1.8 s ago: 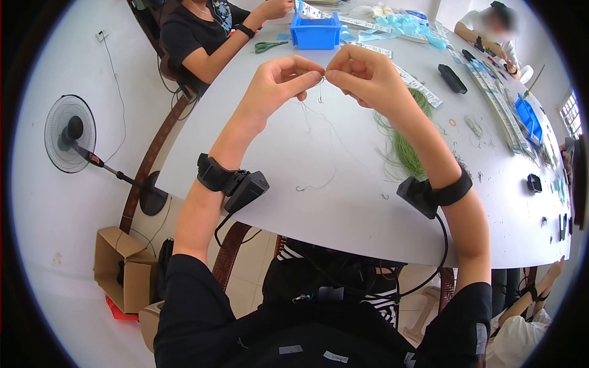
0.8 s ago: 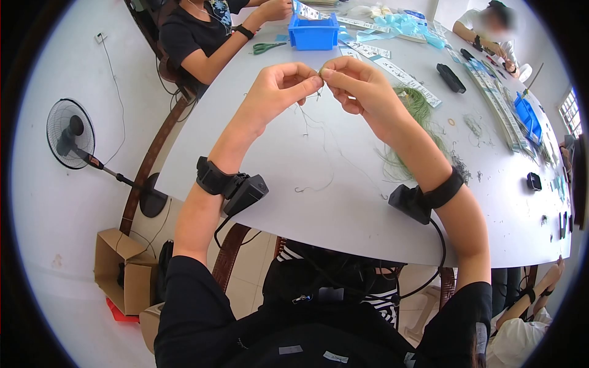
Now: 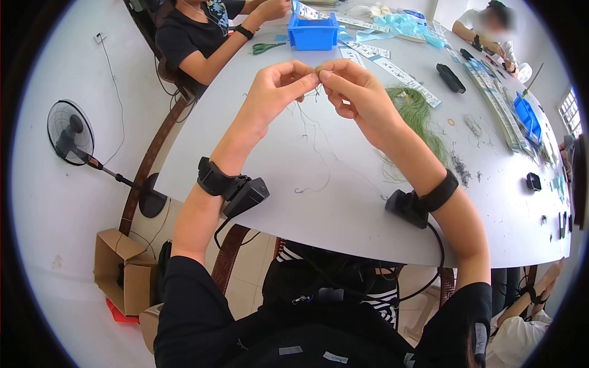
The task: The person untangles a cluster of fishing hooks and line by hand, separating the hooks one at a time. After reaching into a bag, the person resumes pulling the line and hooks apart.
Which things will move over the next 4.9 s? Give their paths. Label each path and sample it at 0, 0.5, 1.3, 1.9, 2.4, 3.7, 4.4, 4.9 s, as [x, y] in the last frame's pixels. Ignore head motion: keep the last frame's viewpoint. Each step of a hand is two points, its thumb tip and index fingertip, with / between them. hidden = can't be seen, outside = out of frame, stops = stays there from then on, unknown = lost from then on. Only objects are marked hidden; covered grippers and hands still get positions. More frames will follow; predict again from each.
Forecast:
tangled fishing hooks and line: [318, 83] [318, 85] [318, 83] [320, 90] [330, 89] [326, 89] [326, 80] [317, 96]
right hand: [325, 74]/[321, 77] [328, 75]/[325, 79] [332, 75]/[323, 78] [346, 71]/[333, 69] [356, 83]/[345, 70] [356, 85]/[348, 63] [338, 80]/[341, 82] [358, 111]/[351, 109]

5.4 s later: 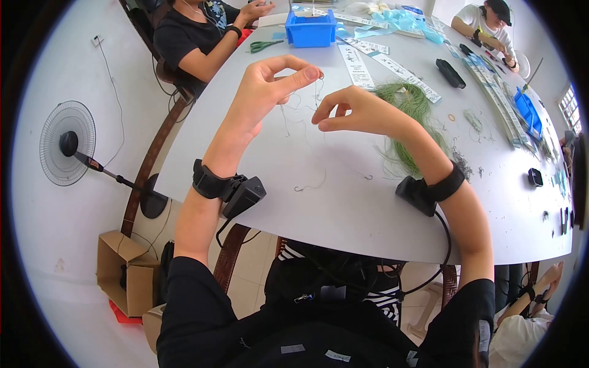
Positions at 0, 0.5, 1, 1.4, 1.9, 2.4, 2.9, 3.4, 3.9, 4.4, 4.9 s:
left hand: [315, 72]/[312, 80] [314, 75]/[311, 81] [316, 75]/[313, 80] [317, 75]/[314, 81] [317, 76]/[316, 81] [308, 64]/[310, 71] [314, 73]/[313, 76] [320, 78]/[316, 80] [321, 80]/[314, 85] [321, 86]/[312, 87] [325, 100]/[314, 95]
right hand: [322, 125]/[321, 122] [321, 111]/[325, 114] [324, 100]/[327, 101] [320, 103]/[324, 104] [322, 95]/[326, 98] [317, 98]/[316, 104] [340, 96]/[335, 93] [329, 82]/[332, 81] [324, 83]/[331, 86] [337, 82]/[343, 83] [335, 88]/[341, 90]

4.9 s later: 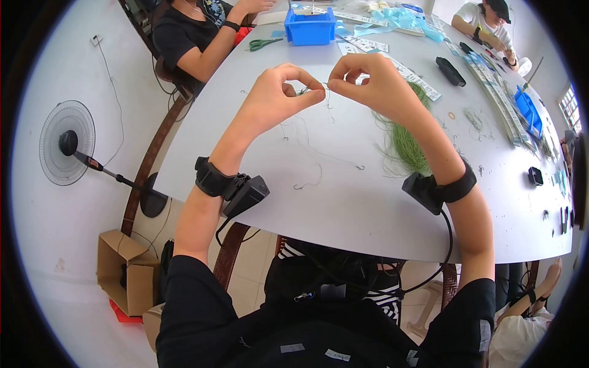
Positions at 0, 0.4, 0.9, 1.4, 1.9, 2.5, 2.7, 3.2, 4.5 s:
tangled fishing hooks and line: [324, 89] [323, 92] [326, 92] [323, 96] [342, 83] [333, 79] [332, 80] [307, 107] [329, 103]
left hand: [325, 97]/[313, 92] [321, 94]/[314, 90] [317, 93]/[317, 87] [320, 86]/[320, 85] [320, 84]/[320, 83] [300, 72]/[299, 81] [298, 69]/[297, 77] [301, 70]/[302, 75] [317, 85]/[316, 80]
right hand: [334, 85]/[341, 87] [336, 89]/[343, 88] [361, 86]/[366, 84] [331, 99]/[331, 97] [359, 68]/[358, 68] [377, 64]/[378, 65] [374, 73]/[376, 73] [321, 98]/[312, 91] [333, 83]/[331, 88]

